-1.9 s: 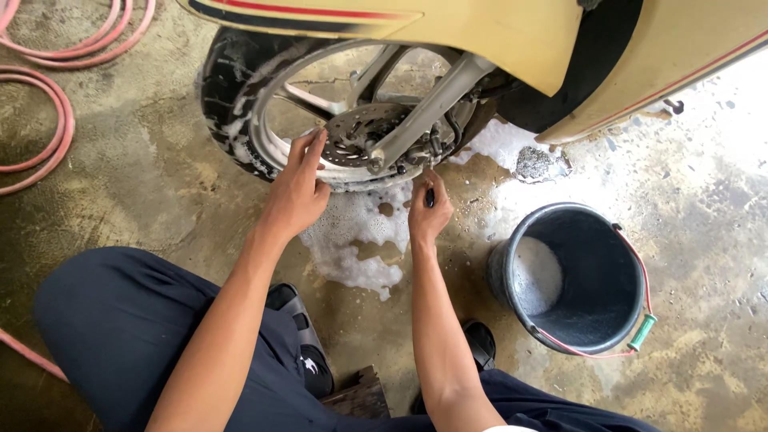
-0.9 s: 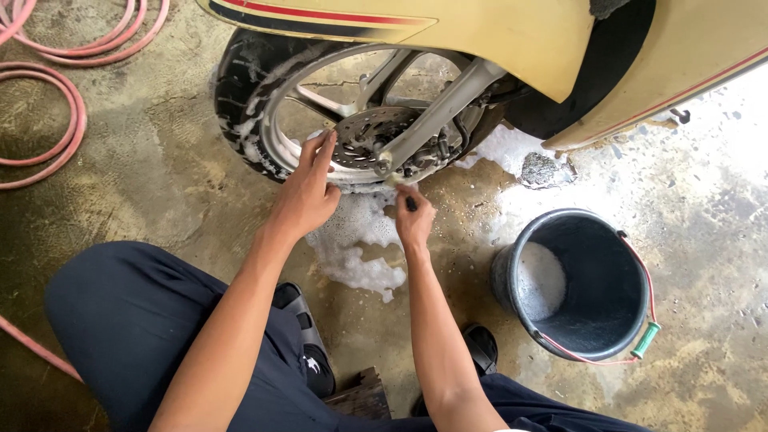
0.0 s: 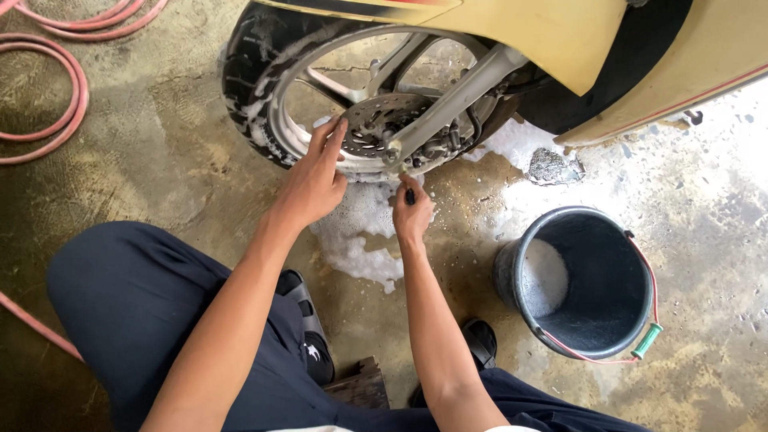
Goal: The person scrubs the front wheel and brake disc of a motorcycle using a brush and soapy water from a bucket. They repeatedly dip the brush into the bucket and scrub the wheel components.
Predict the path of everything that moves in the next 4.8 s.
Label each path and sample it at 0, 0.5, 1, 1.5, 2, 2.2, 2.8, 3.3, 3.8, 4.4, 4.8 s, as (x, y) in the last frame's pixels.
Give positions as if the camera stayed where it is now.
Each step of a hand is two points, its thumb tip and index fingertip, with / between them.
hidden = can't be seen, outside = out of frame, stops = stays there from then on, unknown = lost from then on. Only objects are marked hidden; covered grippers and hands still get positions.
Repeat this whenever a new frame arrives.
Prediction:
small black-handled brush: (407, 187) (397, 191) (389, 191) (367, 193) (358, 190) (359, 189) (370, 191) (377, 189) (387, 188) (395, 188) (404, 188)
left hand: (333, 174)/(344, 122) (323, 166)/(340, 119) (323, 166)/(343, 119) (320, 161)/(342, 119) (319, 162)/(342, 119) (320, 162)/(342, 118) (321, 166)/(343, 123) (324, 172)/(341, 120) (325, 174)/(339, 122) (328, 177)/(339, 122) (330, 170)/(341, 119)
right hand: (400, 188)/(395, 177) (390, 190)/(385, 180) (385, 194)/(378, 184) (364, 193)/(355, 186) (351, 192)/(341, 184) (355, 195)/(346, 188) (363, 194)/(356, 185) (369, 190)/(362, 182) (376, 190)/(371, 183) (388, 192)/(382, 181) (396, 188)/(389, 181)

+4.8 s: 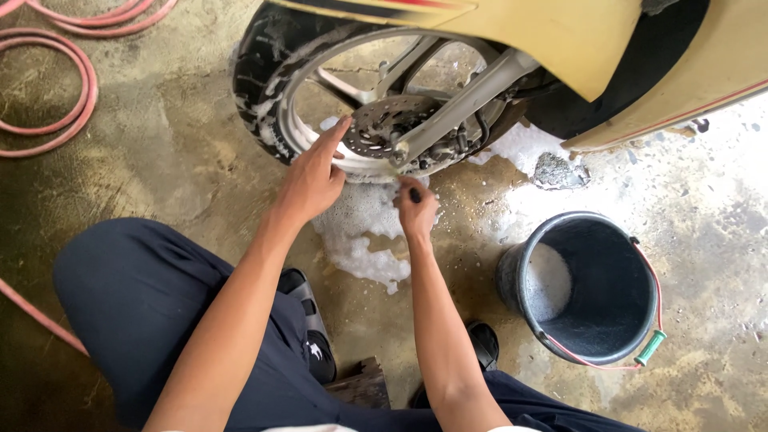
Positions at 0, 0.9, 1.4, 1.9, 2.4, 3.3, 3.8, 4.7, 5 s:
small black-handled brush: (409, 187) (419, 186) (436, 187) (439, 191) (435, 186) (419, 189) stops
right hand: (401, 187)/(394, 180) (412, 187)/(406, 179) (427, 183)/(424, 178) (435, 184)/(430, 176) (427, 186)/(422, 177) (412, 190)/(406, 179) (407, 186)/(401, 173) (414, 185)/(407, 174) (413, 188)/(406, 178)

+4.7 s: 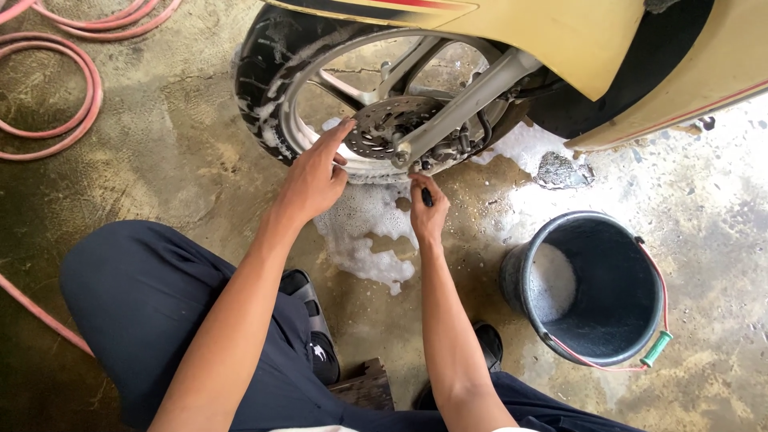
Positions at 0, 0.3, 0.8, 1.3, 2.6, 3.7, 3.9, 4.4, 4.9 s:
small black-handled brush: (422, 187) (422, 189) (421, 185) (430, 185) (410, 187) (414, 187) (411, 187) (401, 186) (397, 189)
right hand: (414, 186)/(408, 176) (413, 190)/(407, 180) (413, 187)/(406, 179) (423, 186)/(419, 175) (402, 189)/(397, 181) (405, 186)/(400, 176) (402, 187)/(397, 175) (394, 185)/(388, 175) (389, 188)/(382, 181)

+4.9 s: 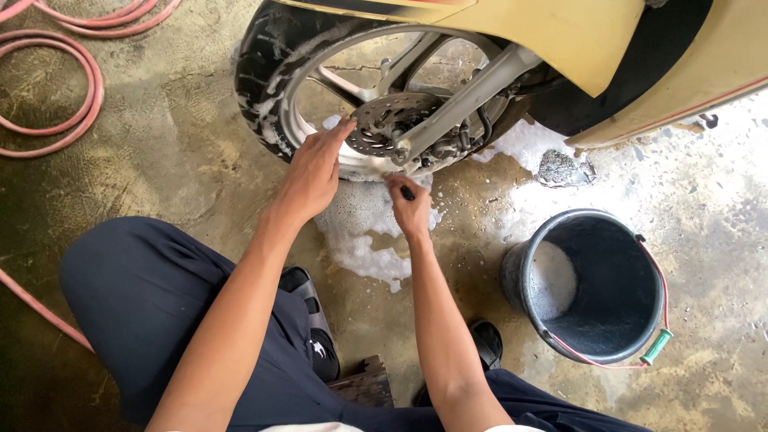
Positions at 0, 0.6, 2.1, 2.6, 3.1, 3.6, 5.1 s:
small black-handled brush: (400, 186) (396, 185) (374, 177) (367, 180) (369, 180) (378, 178) (388, 186)
right hand: (392, 185)/(385, 178) (389, 188)/(382, 179) (366, 182)/(358, 170) (357, 183)/(350, 174) (363, 182)/(355, 175) (374, 181)/(367, 173) (384, 191)/(379, 184)

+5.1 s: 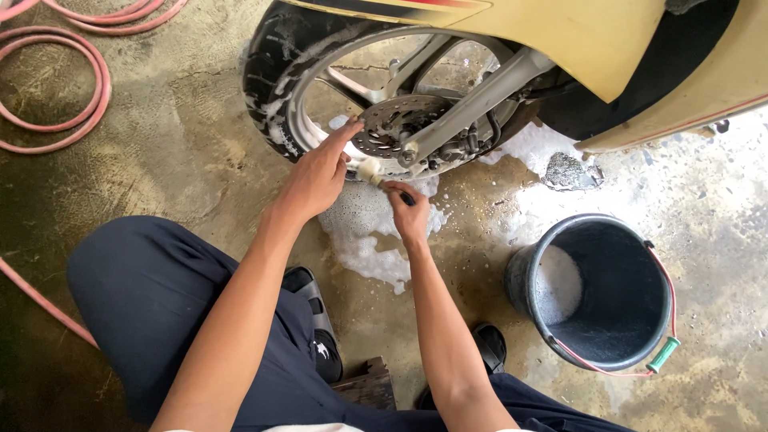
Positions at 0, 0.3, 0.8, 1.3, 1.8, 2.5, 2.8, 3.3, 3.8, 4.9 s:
small black-handled brush: (391, 187) (403, 187) (400, 179) (401, 184) (399, 189) (415, 184) (419, 183) (424, 186) (424, 184) (450, 183)
left hand: (339, 157)/(358, 121) (340, 158)/(359, 123) (339, 159)/(359, 124) (339, 160)/(357, 124) (340, 160)/(358, 123) (342, 163)/(357, 122) (347, 170)/(359, 122) (346, 172)/(359, 122) (347, 170)/(358, 123) (355, 182)/(369, 146)
right hand: (388, 192)/(383, 185) (397, 185)/(391, 180) (398, 181)/(393, 172) (392, 182)/(387, 174) (392, 188)/(390, 183) (404, 183)/(399, 174) (409, 184)/(405, 175) (412, 185)/(409, 177) (415, 182)/(413, 177) (438, 175)/(436, 168)

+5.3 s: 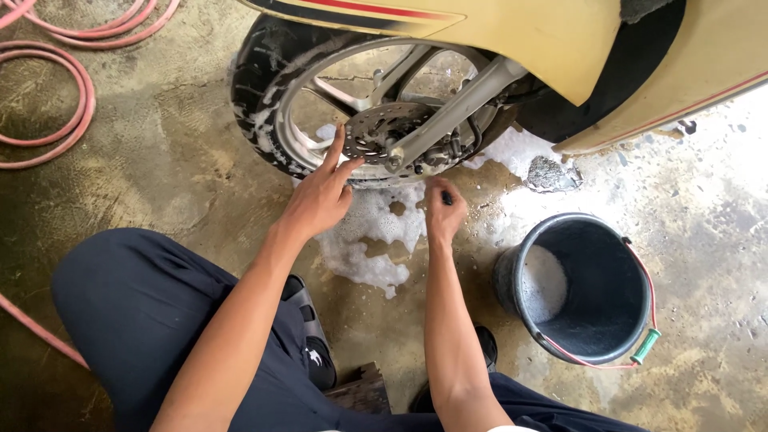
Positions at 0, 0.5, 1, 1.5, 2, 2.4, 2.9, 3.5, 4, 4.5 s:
small black-handled brush: (443, 190) (447, 191) (447, 192) (436, 193) (435, 191) (412, 191) (400, 192) (407, 189) (392, 193) (372, 191)
left hand: (345, 187)/(359, 161) (343, 184)/(357, 161) (343, 186)/(359, 162) (344, 186)/(360, 165) (345, 185)/(360, 163) (343, 184)/(359, 165) (342, 182)/(354, 162) (341, 183)/(355, 163) (328, 184)/(350, 182) (332, 186)/(348, 182)
right hand: (429, 184)/(425, 180) (438, 186)/(435, 179) (438, 192)/(445, 180) (428, 190)/(425, 187) (428, 188)/(424, 181) (405, 192)/(401, 186) (391, 194)/(386, 188) (400, 192)/(397, 182) (385, 196)/(381, 188) (367, 196)/(361, 187)

